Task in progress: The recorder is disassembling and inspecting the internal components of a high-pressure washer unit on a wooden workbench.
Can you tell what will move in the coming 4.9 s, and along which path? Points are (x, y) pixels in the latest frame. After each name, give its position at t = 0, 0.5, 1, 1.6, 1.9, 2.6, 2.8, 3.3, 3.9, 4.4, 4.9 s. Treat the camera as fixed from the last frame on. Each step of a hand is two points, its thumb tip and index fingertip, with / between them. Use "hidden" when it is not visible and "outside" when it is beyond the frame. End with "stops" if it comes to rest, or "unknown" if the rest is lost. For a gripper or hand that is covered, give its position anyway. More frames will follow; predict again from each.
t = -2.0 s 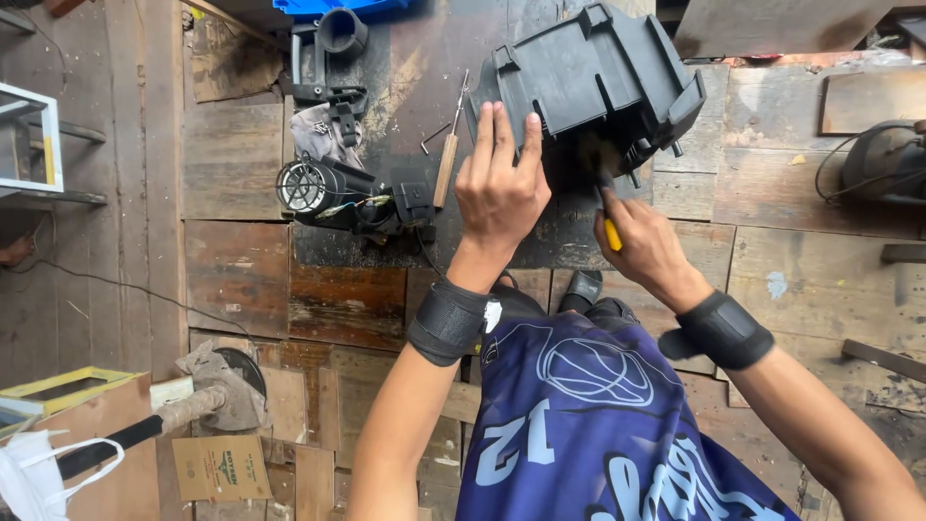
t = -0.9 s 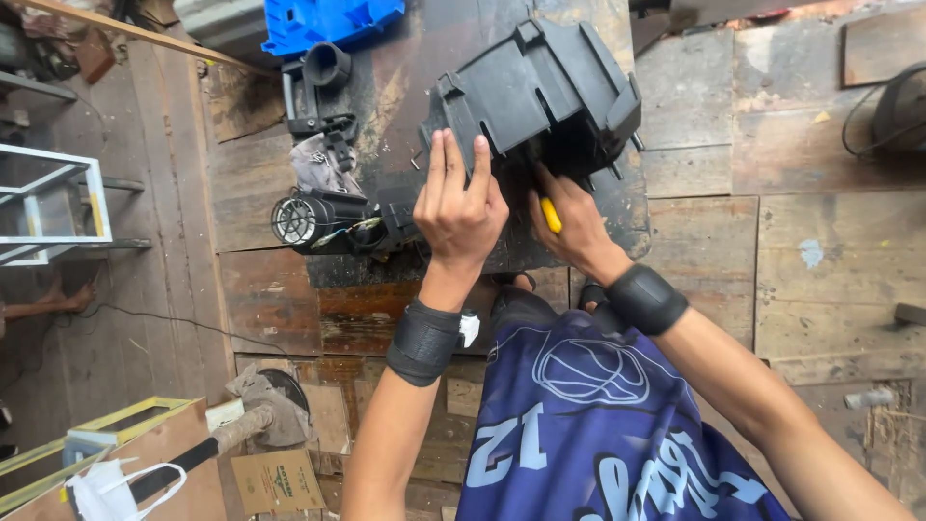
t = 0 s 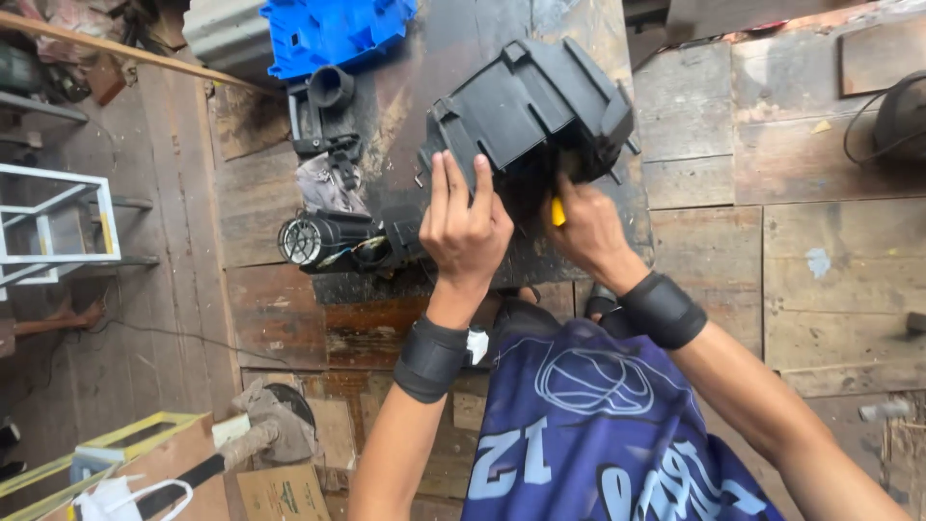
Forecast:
black plastic washer housing: (532, 123) (523, 111) (544, 106) (544, 118) (544, 99) (538, 100) (540, 107) (536, 102) (532, 107) (532, 102) (528, 90)
yellow-handled brush: (558, 195) (543, 194) (549, 195) (538, 207) (555, 189) (552, 205) (544, 204) (545, 190) (537, 202) (541, 187) (526, 196)
left hand: (475, 176)/(475, 143) (474, 170)/(474, 138) (473, 153)/(477, 118) (469, 153)/(473, 116) (472, 153)/(479, 115) (472, 152)/(476, 116) (472, 153)/(476, 114) (479, 154)/(479, 114) (473, 151)/(475, 112) stops
right hand: (546, 204)/(554, 163) (535, 208)/(540, 174) (545, 202)/(542, 179) (536, 216)/(537, 195) (549, 186)/(537, 190) (549, 195)/(539, 205) (542, 197)/(535, 206) (536, 192)/(537, 178) (535, 199)/(536, 201) (534, 188)/(537, 177) (522, 207)/(527, 194)

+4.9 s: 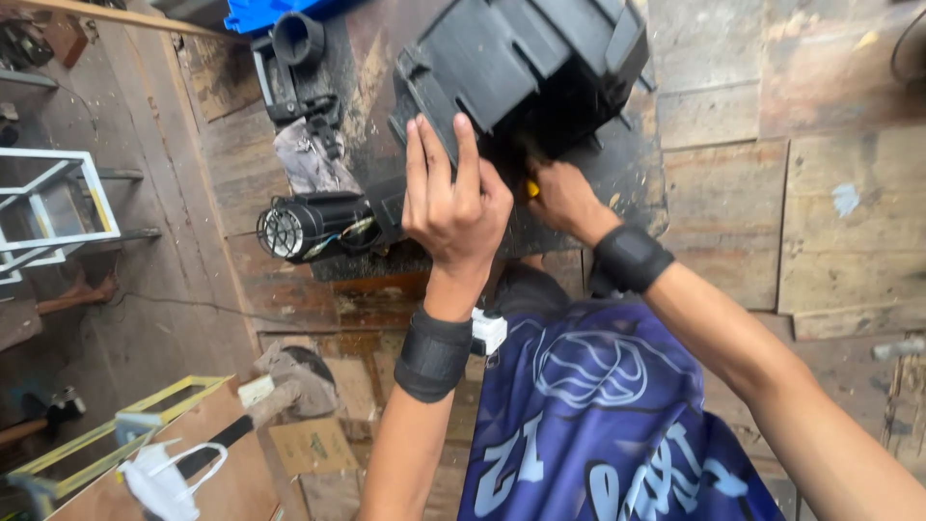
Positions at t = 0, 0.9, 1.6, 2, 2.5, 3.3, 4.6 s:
black plastic washer housing: (524, 78) (514, 88) (512, 93) (508, 97) (512, 90) (517, 79) (525, 77)
yellow-handled brush: (531, 177) (540, 171) (546, 165) (552, 171) (538, 171) (569, 180) (589, 170)
left hand: (462, 157)/(458, 111) (459, 159)/(453, 119) (457, 161)/(453, 122) (456, 160)/(453, 123) (458, 161)/(453, 121) (455, 159)/(451, 118) (449, 102)/(440, 59)
right hand: (526, 190)/(532, 173) (532, 188)/(536, 152) (540, 184)/(543, 147) (543, 187)/(550, 140) (539, 177)/(541, 149) (565, 192)/(569, 147) (595, 174)/(587, 136)

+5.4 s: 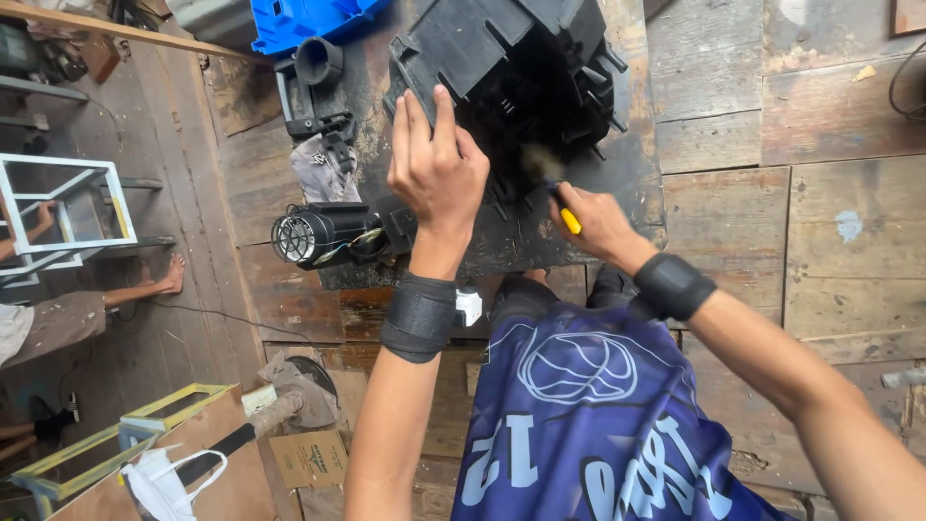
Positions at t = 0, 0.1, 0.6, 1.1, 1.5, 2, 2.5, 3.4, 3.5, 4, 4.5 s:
black plastic washer housing: (506, 84) (512, 79) (509, 93) (511, 94) (507, 106) (503, 107) (498, 101) (503, 98) (501, 101) (510, 98) (506, 105)
yellow-handled brush: (556, 194) (541, 186) (538, 197) (563, 175) (566, 195) (582, 177) (595, 160) (590, 184) (620, 217) (619, 220) (543, 235)
left hand: (446, 124)/(437, 85) (449, 129)/(439, 90) (451, 148)/(440, 110) (452, 154)/(442, 119) (447, 155)/(440, 121) (447, 160)/(437, 128) (451, 160)/(437, 125) (453, 158)/(447, 124) (452, 157)/(446, 123) (456, 157)/(447, 124) (459, 163)/(449, 125)
right hand: (550, 204)/(558, 194) (532, 199)/(538, 190) (525, 196)/(536, 191) (549, 166)/(549, 177) (559, 178)/(560, 191) (589, 161)/(571, 162) (613, 143)/(573, 150) (598, 204)/(589, 183) (618, 237)/(607, 227) (606, 225)/(605, 216) (544, 226)/(525, 211)

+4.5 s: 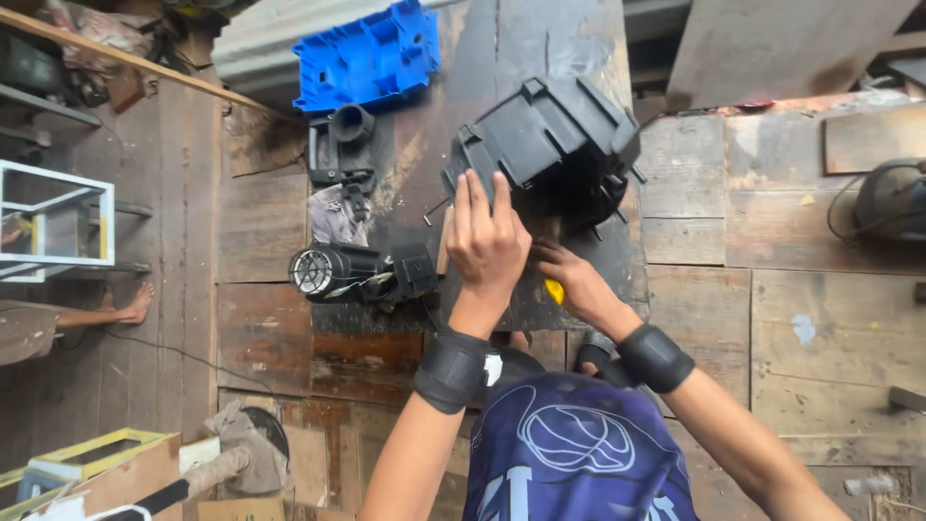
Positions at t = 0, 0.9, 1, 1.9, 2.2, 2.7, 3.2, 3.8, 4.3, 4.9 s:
yellow-handled brush: (550, 278) (534, 210) (532, 216) (540, 232) (539, 205) (537, 214) (557, 225) (543, 183) (559, 168) (522, 236)
right hand: (551, 270)/(536, 254) (542, 213)/(535, 184) (540, 218)/(532, 190) (543, 229)/(528, 216) (531, 222)/(524, 200) (526, 217)/(530, 194) (531, 218)/(529, 207) (525, 176)/(525, 171) (528, 180)/(527, 166) (518, 205)/(508, 184)

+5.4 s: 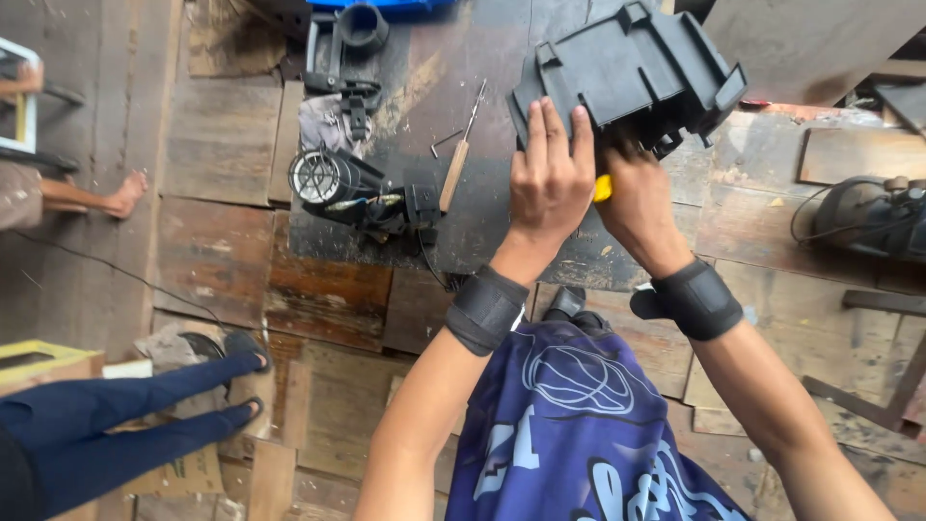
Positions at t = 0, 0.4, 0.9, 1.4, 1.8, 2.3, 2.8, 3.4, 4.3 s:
black plastic washer housing: (629, 90) (608, 93) (605, 100) (605, 86) (619, 115) (629, 118) (594, 190) (592, 205) (699, 176)
yellow-handled brush: (603, 182) (612, 159) (621, 155) (603, 178) (645, 232) (600, 153) (641, 180) (684, 248) (750, 84)
left hand: (571, 135)/(574, 105) (565, 133)/(570, 109) (567, 127)/(573, 104) (559, 110)/(563, 86) (565, 116)/(563, 81) (539, 115)/(546, 47) (510, 133)/(500, 84) (517, 162)/(501, 123) (506, 206)/(495, 176)
right hand: (604, 183)/(607, 159) (600, 151)/(602, 147) (596, 143)/(601, 141) (612, 164)/(596, 136) (626, 235)/(619, 222) (581, 157)/(573, 130) (625, 186)/(609, 164) (657, 269)/(670, 244) (805, 82)/(819, 62)

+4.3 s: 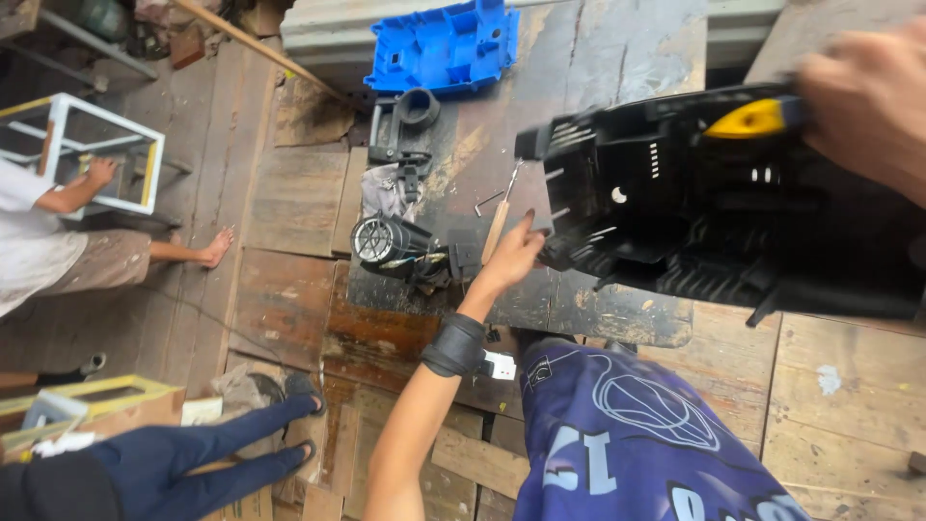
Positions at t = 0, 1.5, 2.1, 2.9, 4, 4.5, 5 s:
black plastic washer housing: (723, 203) (600, 180) stops
yellow-handled brush: (767, 116) (592, 244) (594, 250) (611, 255) (567, 257) (560, 259) (551, 263)
left hand: (538, 233)/(529, 206) (518, 212)/(520, 167) (521, 217)/(519, 175) (520, 223)/(518, 187) stops
right hand: (821, 112)/(833, 92) (573, 229)/(576, 222) (567, 244)/(572, 232) (587, 245)/(593, 247) (580, 258)/(592, 243) (586, 253)/(591, 244) (534, 254)/(544, 238)

